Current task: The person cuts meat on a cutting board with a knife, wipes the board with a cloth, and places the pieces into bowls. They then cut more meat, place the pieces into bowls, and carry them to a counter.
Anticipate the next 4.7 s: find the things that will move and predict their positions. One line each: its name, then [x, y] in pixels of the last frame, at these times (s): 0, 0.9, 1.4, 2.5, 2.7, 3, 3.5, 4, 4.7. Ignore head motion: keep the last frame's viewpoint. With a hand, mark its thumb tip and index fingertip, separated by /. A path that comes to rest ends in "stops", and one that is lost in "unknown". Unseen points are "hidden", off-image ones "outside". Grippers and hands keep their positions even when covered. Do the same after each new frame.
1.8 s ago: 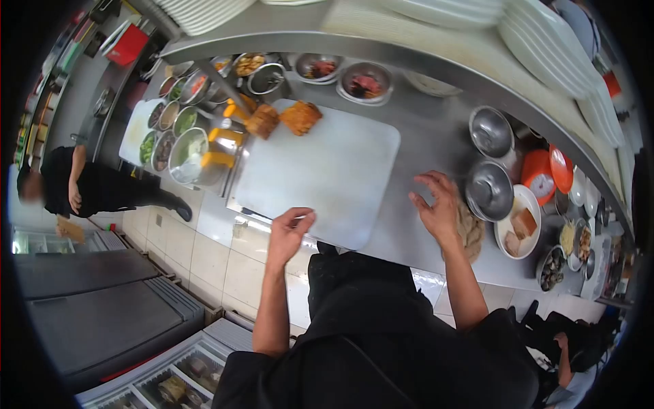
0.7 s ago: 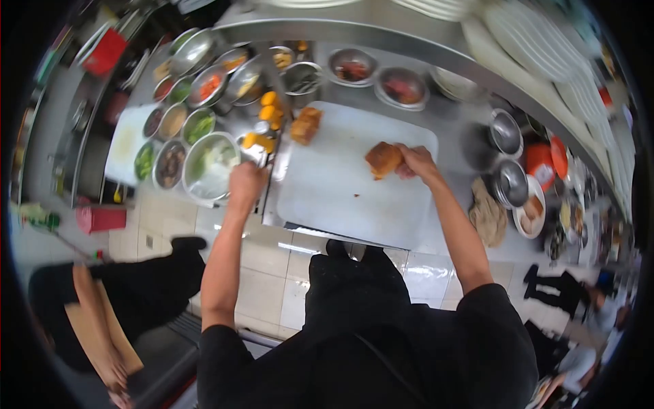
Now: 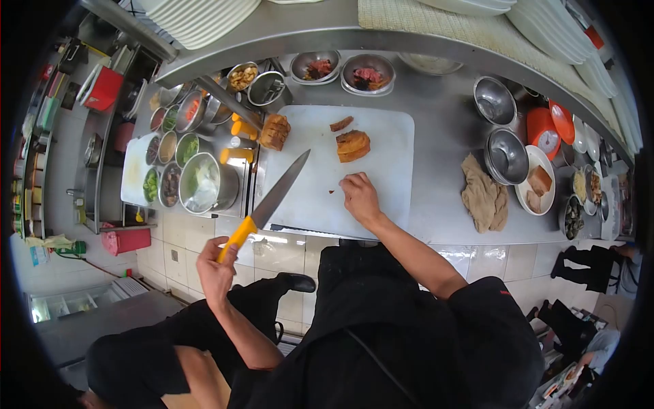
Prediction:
yellow-handled knife: [266, 208] [291, 211] [293, 208] [359, 207] [367, 206] [370, 205] [373, 207] [374, 201] [376, 176]
block of browned pork belly: [353, 145] [353, 145] [353, 145] [368, 164] stops
thin dark strip of meat: [341, 124] [325, 115] [325, 112] [327, 121] stops
left hand: [234, 243]/[229, 237] [297, 253]/[295, 254] [300, 251]/[296, 254] [339, 241]/[336, 258] [348, 235]/[343, 253] [349, 238]/[342, 258] [351, 243]/[345, 263] [355, 229]/[346, 250] [359, 197]/[352, 223]
right hand: [346, 186]/[342, 183] [329, 120]/[328, 118] [328, 117]/[331, 105] [374, 183]/[388, 150] [374, 183]/[388, 152] stops

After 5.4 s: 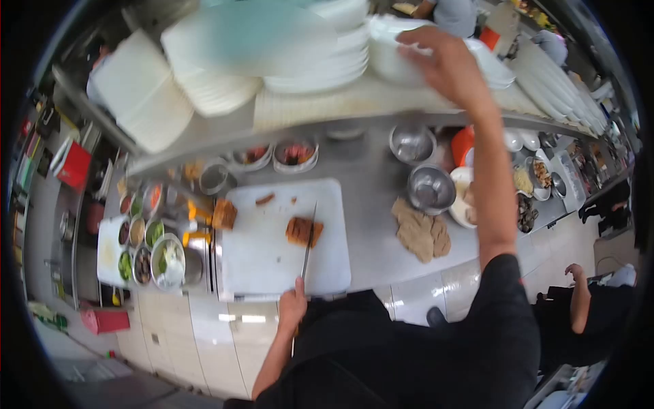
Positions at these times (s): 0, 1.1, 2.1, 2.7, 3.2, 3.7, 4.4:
yellow-handled knife: [307, 256] [286, 269] [267, 291] [314, 283] [316, 275] [321, 281] [292, 274]
thin dark strip of meat: [265, 199] [265, 199] [313, 216] [329, 250] [328, 249] [328, 248] hidden
white square dish: [396, 46] [386, 226] stops
left hand: [299, 276]/[303, 299] [275, 297]/[286, 321] [262, 322]/[278, 341] [300, 309]/[299, 329] [303, 300]/[302, 321] [308, 306]/[305, 328] [280, 299]/[285, 322]
right hand: [405, 46]/[407, 37] [365, 254]/[385, 250] [322, 216]/[314, 211] [332, 254]/[332, 246] [333, 255]/[332, 245] [338, 254]/[336, 248] [308, 243]/[311, 214]

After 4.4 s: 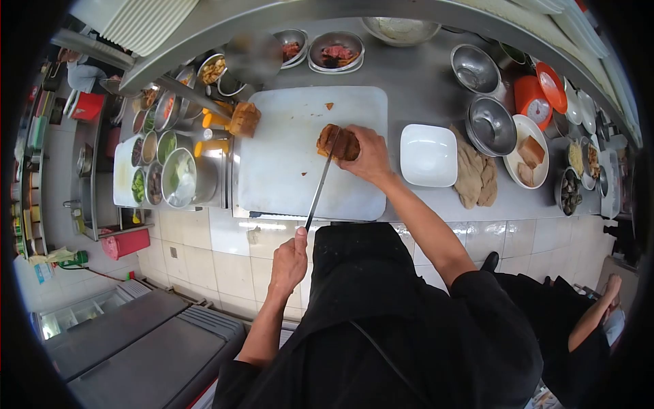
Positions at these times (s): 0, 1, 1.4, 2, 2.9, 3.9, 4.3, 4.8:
yellow-handled knife: [318, 194] [327, 179] [329, 174] [311, 183] [313, 179] [319, 181] [288, 172] [277, 180]
block of browned pork belly: [337, 143] [338, 144] [337, 142] [335, 141] [336, 141] [329, 137] [338, 142] [302, 133]
left hand: [300, 225]/[302, 251] [311, 205]/[308, 232] [316, 199]/[313, 223] [290, 215]/[293, 245] [293, 210]/[296, 241] [307, 210]/[305, 234] [276, 203]/[286, 234] [267, 205]/[280, 232]
right hand: [341, 159]/[349, 125] [341, 158]/[347, 127] [343, 158]/[350, 126] [336, 153]/[341, 124] [337, 152]/[341, 124] [335, 155]/[341, 123] [346, 167]/[354, 120] [310, 157]/[310, 117]

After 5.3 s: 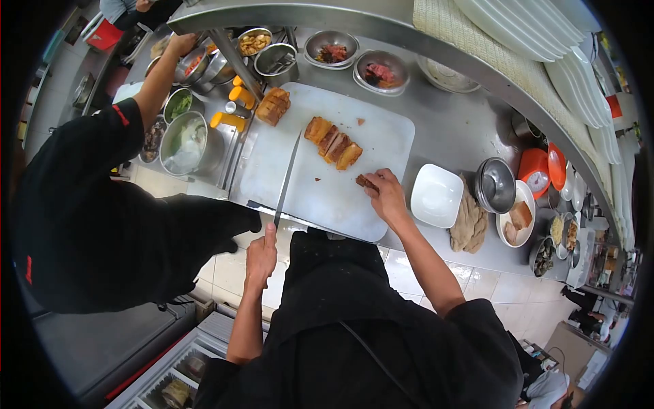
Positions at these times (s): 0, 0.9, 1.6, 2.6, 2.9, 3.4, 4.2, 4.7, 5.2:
yellow-handled knife: [285, 187] [249, 229] [285, 193] [316, 205] [315, 203] [325, 199] [334, 212] [334, 213] [333, 203]
golden end slice of pork: [349, 156] [349, 156] [350, 157] [346, 175] [350, 175] [373, 173] stops
left hand: [270, 221]/[273, 247] [241, 262]/[258, 286] [264, 232]/[264, 258] [295, 232]/[283, 257] [297, 227]/[281, 249] [308, 225]/[295, 245] [319, 233]/[307, 253] [319, 233]/[307, 254] [315, 229]/[304, 248]
right hand: [369, 190]/[366, 174] [321, 101]/[311, 74] [354, 164]/[359, 137] [339, 186]/[353, 161] [343, 184]/[355, 166] [363, 188]/[386, 161] [375, 199]/[395, 178] [365, 194]/[374, 183] [367, 190]/[388, 159]

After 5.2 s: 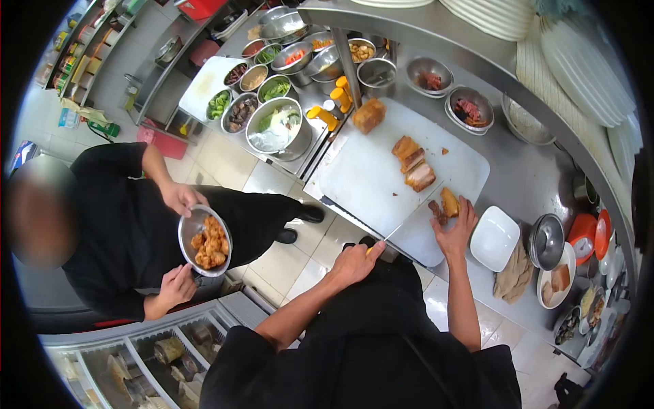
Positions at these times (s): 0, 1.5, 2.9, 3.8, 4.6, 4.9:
yellow-handled knife: [405, 220] [411, 205] [409, 208] [426, 224] [425, 200] [423, 197]
left hand: [382, 238]/[364, 254] [387, 224]/[370, 242] [381, 225]/[362, 246] [405, 239]/[384, 257] [409, 214]/[386, 231] [401, 209]/[374, 217]
right hand: [436, 216]/[462, 192] [434, 208]/[462, 193] [459, 209]/[464, 199] stops

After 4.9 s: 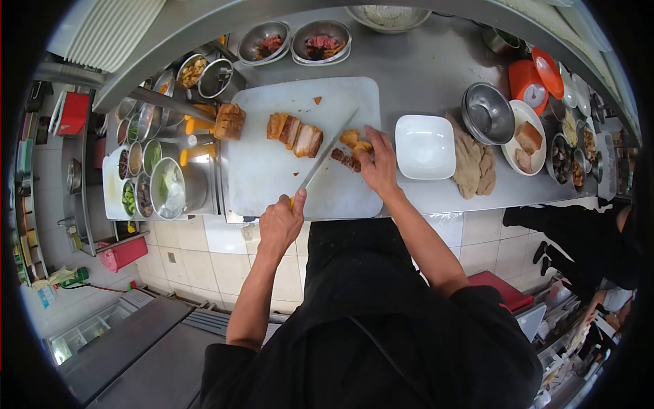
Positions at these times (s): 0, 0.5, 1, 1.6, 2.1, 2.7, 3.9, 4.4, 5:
yellow-handled knife: [319, 161] [322, 164] [343, 178] [346, 180] [312, 186] [333, 182] [282, 195] [258, 207] [253, 227]
block of browned pork belly: [294, 134] [294, 134] [294, 134] [294, 134] [294, 134] [294, 134] [294, 134] [285, 131] [263, 128]
golden end slice of pork: [356, 142] [354, 147] [349, 146] [346, 145] [341, 143] [345, 147] hidden [358, 136] [358, 136]
left hand: [303, 188]/[288, 209] [305, 191]/[292, 211] [323, 215]/[323, 242] [332, 212]/[330, 237] [302, 216]/[305, 241] [316, 219]/[317, 245] [268, 239]/[284, 259] [248, 249]/[264, 271] [254, 268]/[277, 287]
right hand: [363, 147]/[366, 128] [365, 150]/[363, 134] [362, 152]/[364, 138] [361, 155]/[362, 142] [348, 143]/[346, 130] [350, 146]/[350, 137] [334, 150]/[334, 138] [299, 141]/[302, 111] [286, 132]/[276, 101]

